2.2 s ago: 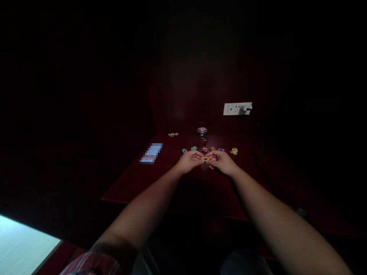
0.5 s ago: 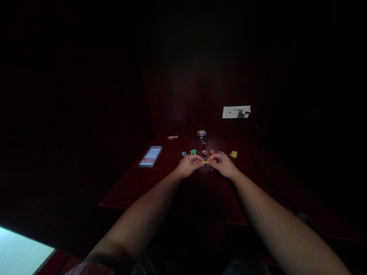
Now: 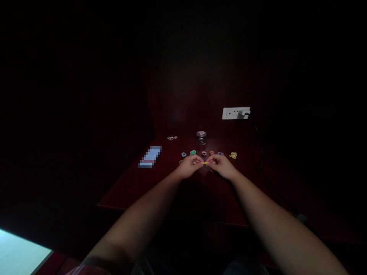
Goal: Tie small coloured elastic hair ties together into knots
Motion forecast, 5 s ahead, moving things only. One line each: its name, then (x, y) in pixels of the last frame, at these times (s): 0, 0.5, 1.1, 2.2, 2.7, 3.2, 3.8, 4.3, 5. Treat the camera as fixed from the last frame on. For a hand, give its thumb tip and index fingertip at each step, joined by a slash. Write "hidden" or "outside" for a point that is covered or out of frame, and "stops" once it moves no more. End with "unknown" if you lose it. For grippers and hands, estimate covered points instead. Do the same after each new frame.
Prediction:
right hand: (204, 165)/(207, 164) (204, 166)/(207, 166) (204, 166)/(208, 168) (207, 158)/(213, 166) (208, 157)/(215, 165) (206, 159)/(210, 165) (206, 164)/(206, 163) stops

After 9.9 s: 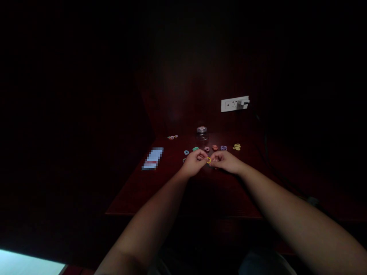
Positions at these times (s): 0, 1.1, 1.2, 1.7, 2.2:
right hand: (208, 165)/(211, 164) (209, 159)/(213, 161) stops

